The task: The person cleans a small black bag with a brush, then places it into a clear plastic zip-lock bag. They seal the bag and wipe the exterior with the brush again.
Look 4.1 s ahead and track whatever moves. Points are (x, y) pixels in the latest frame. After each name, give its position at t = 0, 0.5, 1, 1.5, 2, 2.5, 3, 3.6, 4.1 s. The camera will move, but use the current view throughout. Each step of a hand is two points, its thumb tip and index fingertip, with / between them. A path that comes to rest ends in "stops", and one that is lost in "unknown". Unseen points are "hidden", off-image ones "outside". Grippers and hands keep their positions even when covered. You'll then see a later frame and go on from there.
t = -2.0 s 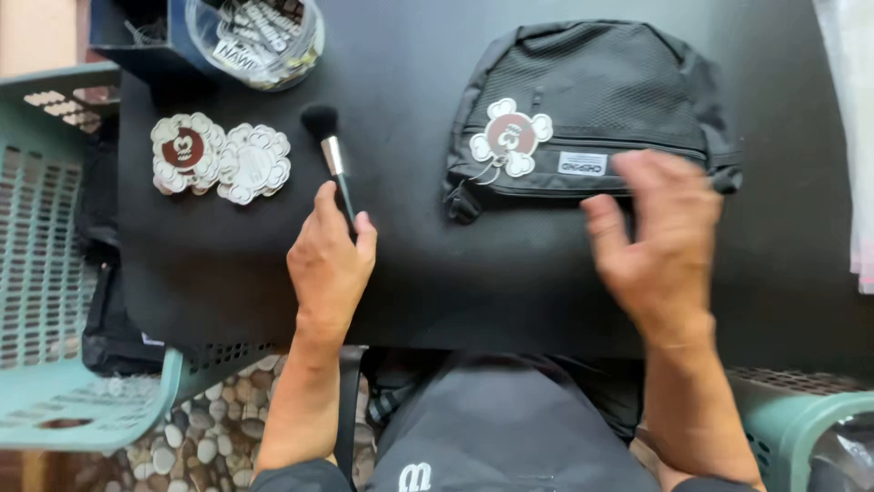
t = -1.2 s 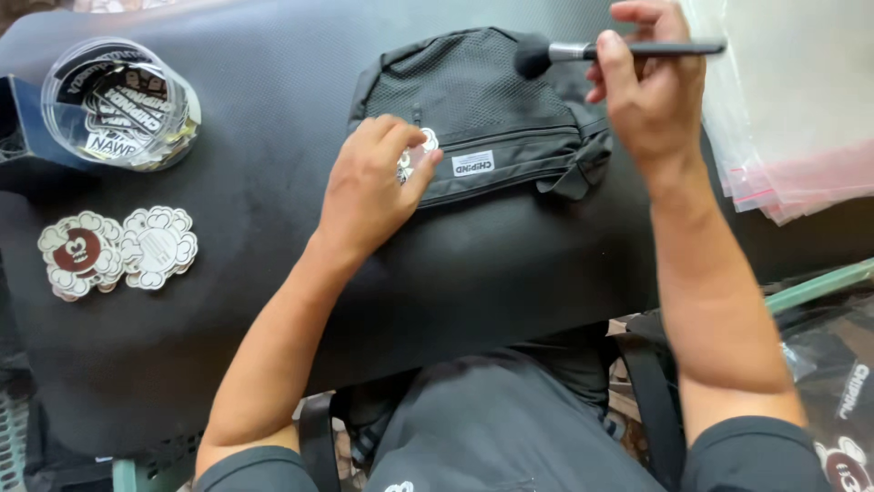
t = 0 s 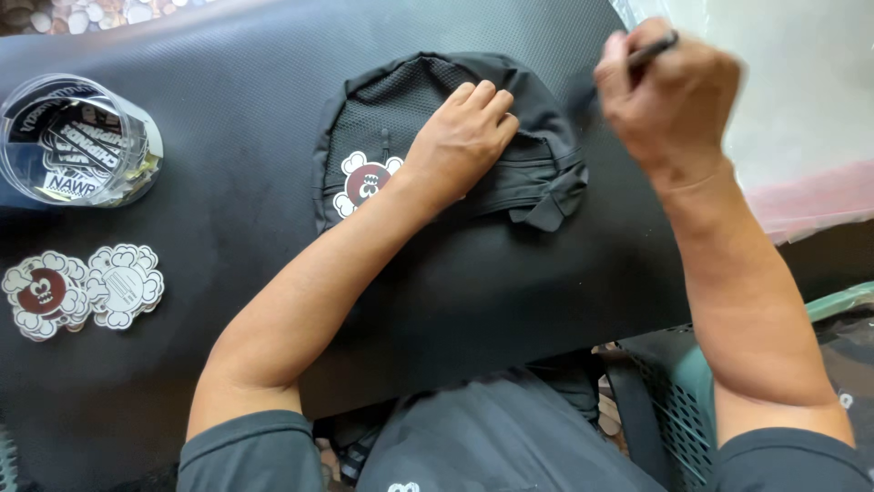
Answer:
small black bag with hang tag: (448, 142) (449, 146) (436, 146) (433, 148) (441, 142) (440, 143) (433, 146) (423, 147) (424, 149)
black makeup brush: (610, 79) (582, 89) (482, 80) (374, 98) (569, 89) (605, 112) (432, 149) (420, 82) (426, 78)
left hand: (497, 122)/(497, 131) (386, 101)/(347, 72) (327, 116)/(325, 126) (331, 110)/(327, 126) (411, 233)/(380, 155) (406, 223)/(372, 169) (381, 218)/(305, 161) (353, 225)/(315, 198) (371, 242)/(304, 193)
right hand: (614, 33)/(636, 65) (583, 74)/(594, 83) (488, 89)/(488, 75) (371, 112)/(364, 96) (562, 87)/(571, 85) (594, 121)/(594, 119) (436, 166)/(441, 144) (421, 99)/(424, 88) (415, 88)/(410, 79)

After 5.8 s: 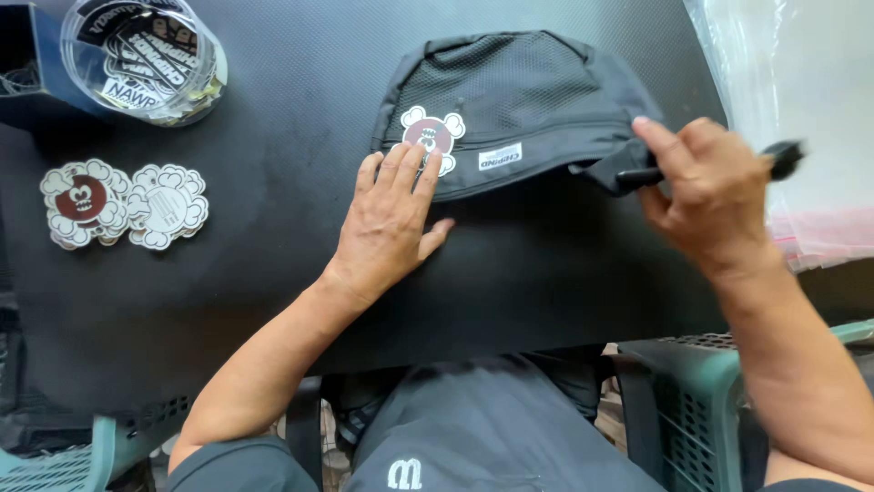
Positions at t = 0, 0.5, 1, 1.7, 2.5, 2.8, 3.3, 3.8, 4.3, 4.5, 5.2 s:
small black bag with hang tag: (512, 115) (569, 135) (518, 156) (506, 169) (501, 155) (594, 86) (585, 165) (540, 166) (552, 166) (550, 168) (457, 209)
black makeup brush: (717, 168) (663, 131) (600, 88) (656, 35) (674, 107) (726, 101) (650, 77) stops
left hand: (447, 220)/(440, 153) (452, 222)/(471, 201) (437, 212)/(415, 215) (449, 225)/(415, 212) (456, 173)/(432, 163) (526, 110)/(509, 91) (521, 220)/(507, 227) (327, 199)/(304, 170) (366, 214)/(342, 178) (359, 201)/(335, 187) (413, 208)/(396, 174)

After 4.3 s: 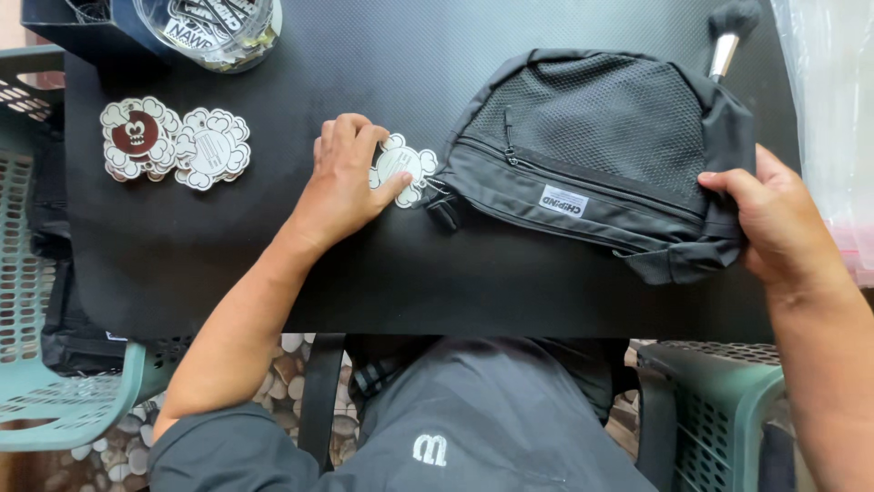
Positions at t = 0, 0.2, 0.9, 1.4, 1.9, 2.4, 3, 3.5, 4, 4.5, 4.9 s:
small black bag with hang tag: (598, 157) (595, 159) (497, 188) (521, 177) (515, 186) (515, 186) (515, 186) (515, 186) (528, 191) (686, 193) (703, 191)
black makeup brush: (718, 68) (718, 68) (718, 68) (681, 41) (335, 106) (313, 144) stops
clear zip-lock bag: hidden hidden hidden hidden hidden outside outside (586, 65) (460, 45) (489, 70) (480, 73)
left hand: (406, 182)/(387, 143) (401, 168)/(379, 151) (456, 177)/(444, 141) (453, 157)/(436, 120) (342, 118)/(327, 112) (327, 139)/(291, 113) (477, 174)/(475, 160) (519, 60)/(486, 48) (379, 0)/(386, 20) (415, 46)/(401, 64) (475, 152)/(453, 93)
right hand: (706, 181)/(712, 156) (702, 185)/(709, 159) (613, 240)/(599, 286) (654, 107)/(677, 81) (507, 165)/(522, 120) (872, 227)/outside outside (520, 123)/(529, 118) (596, 152)/(626, 120) (771, 200)/(801, 176) (614, 186)/(622, 146)

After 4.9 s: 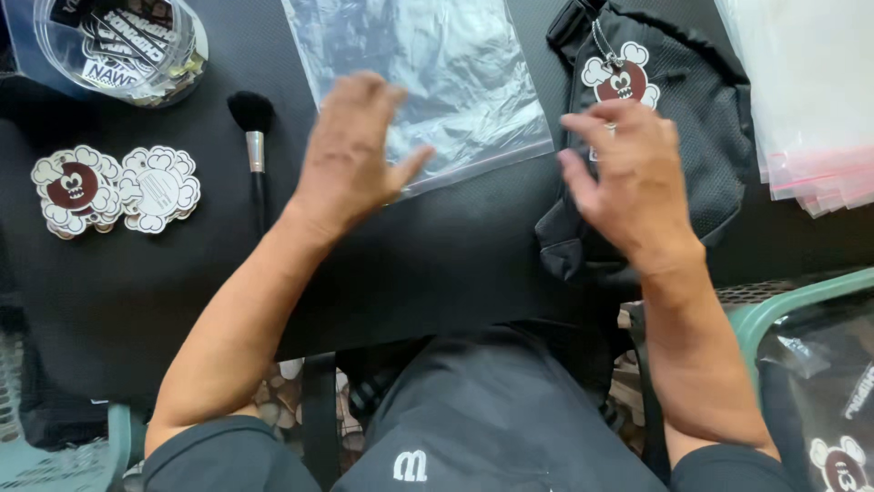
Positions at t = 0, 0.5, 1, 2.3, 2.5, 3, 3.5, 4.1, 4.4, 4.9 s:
small black bag with hang tag: (655, 148) (655, 148) (655, 148) (638, 179) (616, 192) (537, 202) (531, 199) (494, 155) (481, 139) (474, 86)
clear zip-lock bag: (417, 68) (407, 58) (412, 53) (434, 8) (457, 12) (468, 35) (469, 30) (471, 36) (465, 31) (459, 18)
left hand: (428, 149)/(393, 93) (452, 150)/(436, 160) (411, 113)/(412, 111) (480, 34)/(472, 29) (498, 48)/(489, 52) (483, 95)/(483, 113) (499, 114)/(503, 113) (445, 134)/(453, 116) (421, 149)/(421, 138) (409, 150)/(416, 142)
right hand: (569, 159)/(570, 118) (504, 139)/(506, 118) (488, 169)/(483, 147) (693, 85)/(716, 65) (662, 88)/(682, 71) (584, 103)/(623, 77) (611, 213)/(629, 216) (532, 275)/(578, 198) (525, 266)/(546, 216) (531, 195)/(543, 177)

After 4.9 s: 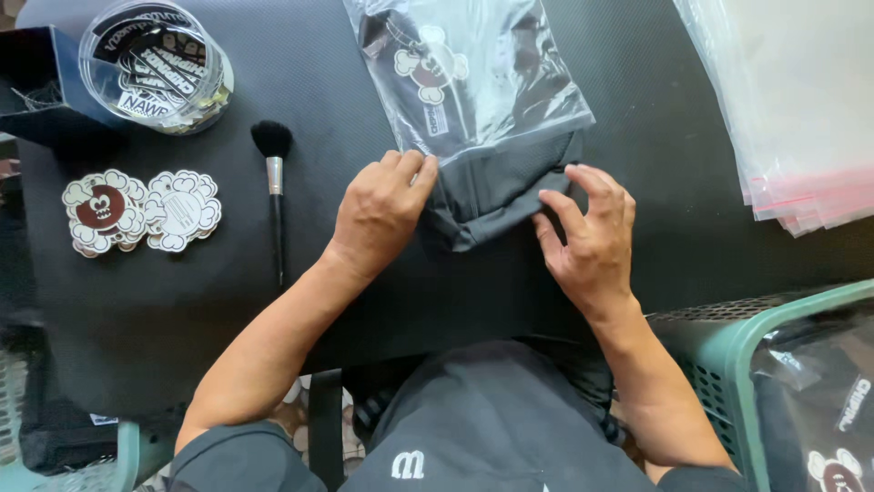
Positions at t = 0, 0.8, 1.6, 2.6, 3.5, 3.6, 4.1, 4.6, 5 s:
small black bag with hang tag: (481, 116) (470, 131) (466, 92) (448, 91) (455, 92) (459, 95) (464, 111) (467, 105) (465, 101)
clear zip-lock bag: (467, 57) (459, 87) (464, 89) (447, 91) (449, 92) (455, 94) (466, 118) (465, 117) (456, 115)
left hand: (421, 174)/(428, 167) (419, 213)/(430, 207) (429, 223)/(433, 207) (439, 247)/(448, 231) (426, 244)/(439, 235) (425, 241)/(439, 234) (410, 238)/(390, 223) (409, 214)/(387, 167) (405, 234)/(380, 200)
right hand: (535, 214)/(545, 198) (524, 230)/(523, 222) (468, 219)/(488, 169) (476, 173)/(468, 133) (433, 38)/outside (447, 44)/outside (615, 142)/(618, 147) (580, 175)/(593, 179) (584, 187)/(601, 165)

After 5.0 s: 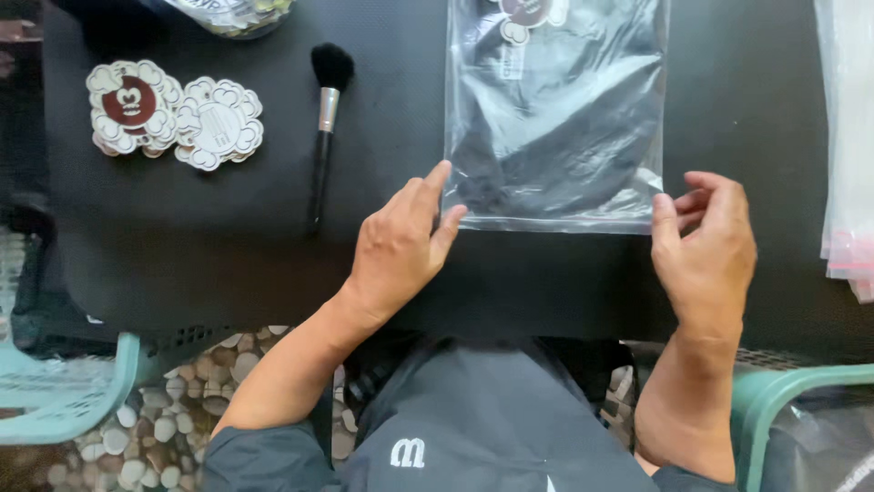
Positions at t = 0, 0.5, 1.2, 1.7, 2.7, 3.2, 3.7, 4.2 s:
small black bag with hang tag: (553, 79) (553, 79) (553, 79) (553, 79) (553, 79) (553, 79) (557, 100) (552, 110)
clear zip-lock bag: (554, 89) (543, 74) (543, 62) (537, 72) (574, 72) (569, 97) (563, 110) (560, 118)
black and white logo sticker: hidden hidden hidden hidden (570, 161) (578, 116) (564, 124) (561, 126)
left hand: (461, 209)/(444, 166) (472, 228)/(465, 214) (469, 237)/(460, 221) (469, 233)/(470, 209) (545, 199)/(554, 186) (470, 228)/(470, 194) (456, 220)/(449, 180) (452, 222)/(455, 188)
right hand: (666, 200)/(691, 180) (307, 17)/(309, 11) outside unknown

